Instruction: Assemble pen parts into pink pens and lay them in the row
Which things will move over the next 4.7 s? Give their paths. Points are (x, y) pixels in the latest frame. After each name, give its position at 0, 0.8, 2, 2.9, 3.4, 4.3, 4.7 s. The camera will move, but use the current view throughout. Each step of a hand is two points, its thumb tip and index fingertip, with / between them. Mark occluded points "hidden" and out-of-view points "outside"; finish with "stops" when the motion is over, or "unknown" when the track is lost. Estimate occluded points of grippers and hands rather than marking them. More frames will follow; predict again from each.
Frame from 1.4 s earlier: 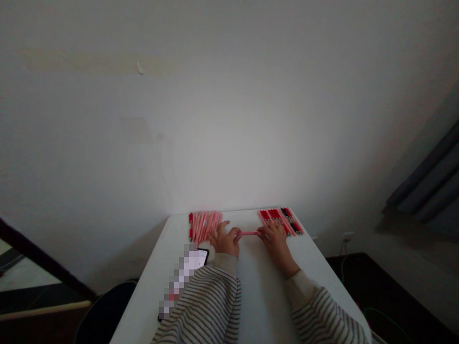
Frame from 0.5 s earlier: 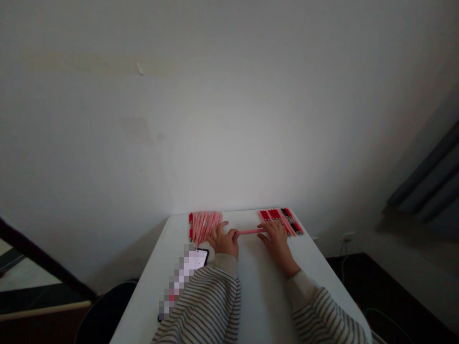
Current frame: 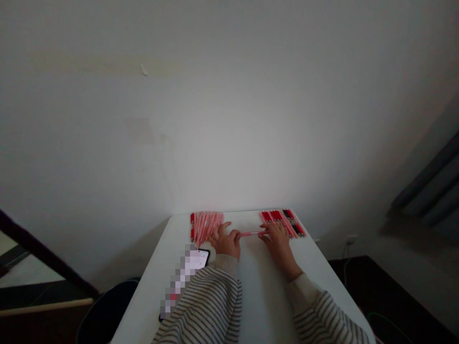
pink pen: (250, 234) (251, 235) (253, 235) (257, 233) (263, 230) (271, 232) (271, 232)
left hand: (239, 233)/(239, 235) (241, 236)/(241, 237) (241, 236)/(242, 236) (244, 235)/(242, 234) (249, 239)/(245, 235) (251, 248)/(246, 236) (251, 247)/(246, 236)
right hand: (261, 233)/(261, 229) (261, 233)/(261, 232) (263, 232)/(263, 230) (265, 232)/(268, 230) (277, 220)/(274, 221) (289, 219)/(283, 226) (289, 219)/(284, 227)

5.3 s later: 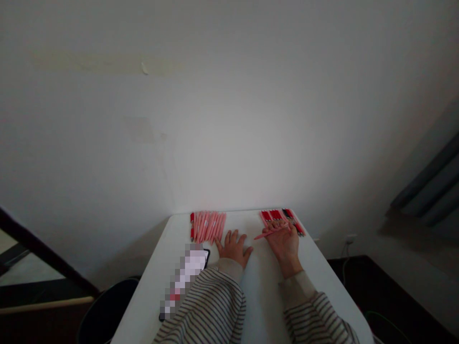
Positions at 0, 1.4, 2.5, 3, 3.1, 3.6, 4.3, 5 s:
pink pen: (271, 232) (262, 228) (253, 237) (252, 236) (252, 236) (263, 225) (268, 219) (269, 218)
left hand: (251, 247)/(246, 236) (242, 236)/(241, 226) (239, 234)/(239, 232) (238, 232)/(237, 228) (238, 231)/(237, 227) (251, 221)/(249, 215) (260, 214)/(259, 212) (261, 215)/(260, 211)
right hand: (287, 220)/(284, 228) (263, 230)/(259, 224) (267, 241)/(259, 234) (265, 242)/(260, 238) (265, 242)/(260, 238) (270, 237)/(268, 232) (271, 229)/(270, 228) (270, 228)/(270, 227)

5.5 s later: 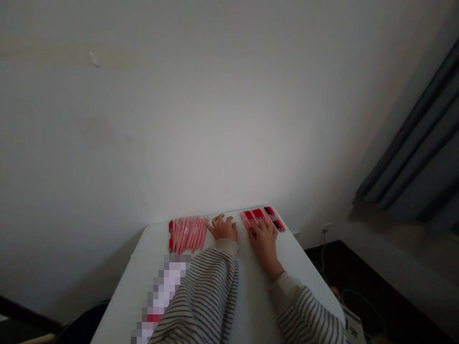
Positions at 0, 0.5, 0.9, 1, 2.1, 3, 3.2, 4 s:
pink pen barrel: hidden hidden (203, 233) (202, 234) (223, 232) (238, 236) stops
pink pen grip section: hidden hidden hidden hidden (213, 238) (225, 238) (224, 242) (227, 242)
left hand: (234, 225)/(232, 219) (213, 240)/(210, 232) (200, 248)/(198, 243) (198, 248)/(197, 244) (210, 240)/(209, 237) (221, 239)/(224, 239) (217, 244)/(223, 244) (223, 243)/(223, 242)
right hand: (252, 230)/(251, 226) (233, 232)/(228, 228) (215, 230)/(207, 225) (211, 229)/(204, 225) (231, 227)/(227, 227) (247, 234)/(243, 233) stops

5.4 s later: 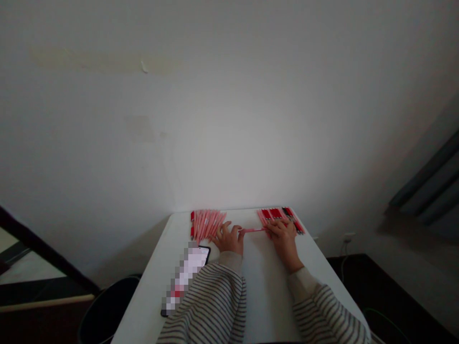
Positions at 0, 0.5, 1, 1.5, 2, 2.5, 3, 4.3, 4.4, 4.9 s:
pink pen grip section: (247, 231) (247, 231) (246, 231) (246, 232) (247, 232) (248, 232) (245, 230) (228, 227) (229, 227) (234, 228)
white pen refill: hidden hidden hidden hidden hidden hidden (253, 229) (233, 220) stops
left hand: (242, 231)/(240, 229) (241, 231)/(240, 232) (244, 234)/(242, 230) (245, 233)/(241, 228) (242, 231)/(241, 233) (245, 234)/(243, 233) (241, 231)/(240, 231) (232, 227)/(227, 231) (232, 228)/(226, 232) (236, 233)/(230, 230)

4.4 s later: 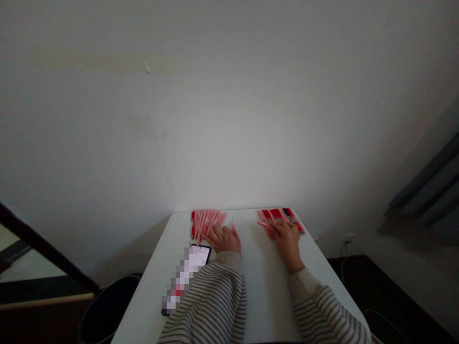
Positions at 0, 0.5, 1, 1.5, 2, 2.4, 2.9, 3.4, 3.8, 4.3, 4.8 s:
pink pen barrel: (266, 226) (265, 226) (260, 231) (258, 233) (258, 233) (261, 229) (261, 230) (260, 232) (260, 232) (261, 229) (256, 226)
left hand: (232, 228)/(227, 231) (236, 233)/(230, 230) (247, 237)/(245, 231) (248, 237)/(248, 233) (248, 237)/(249, 234) (245, 236)/(245, 235) (242, 232)/(241, 236) (248, 238)/(248, 235) (249, 238)/(249, 235) (249, 237)/(247, 235) (236, 230)/(236, 227)
right hand: (274, 228)/(270, 223) (272, 229)/(269, 223) (266, 231)/(263, 227) (264, 232)/(260, 228) (265, 231)/(261, 228) (269, 230)/(265, 226) (268, 230)/(264, 227) (268, 231)/(263, 228) (267, 231)/(263, 228) (266, 231)/(264, 226) (262, 232)/(256, 225)

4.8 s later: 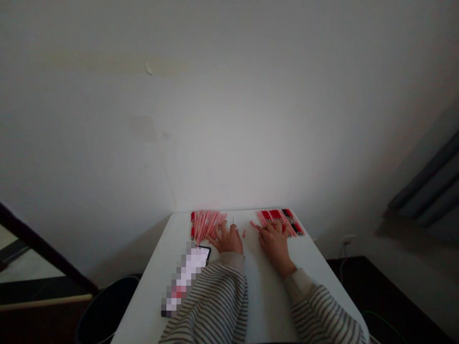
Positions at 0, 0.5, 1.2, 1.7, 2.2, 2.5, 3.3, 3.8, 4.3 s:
pink pen grip section: hidden (235, 229) (247, 232) (248, 233) (246, 231) (244, 231) (244, 229) (244, 230) (239, 228)
white pen refill: (233, 220) (235, 221) (253, 225) (255, 232) (257, 230) (259, 229) (259, 227) (261, 225) hidden
left hand: (236, 231)/(236, 228) (234, 230)/(231, 233) (245, 231)/(243, 233) (247, 233)/(245, 234) (241, 231)/(241, 232) (241, 232)/(240, 232) (243, 230)/(240, 232) (241, 232)/(240, 232) (238, 227)/(234, 232)
right hand: (261, 233)/(256, 226) (259, 233)/(253, 224) (261, 231)/(257, 221) (260, 233)/(256, 230) (268, 232)/(263, 229) (268, 232)/(264, 229) (268, 232)/(264, 229) (268, 230)/(266, 227) (258, 234)/(255, 232)

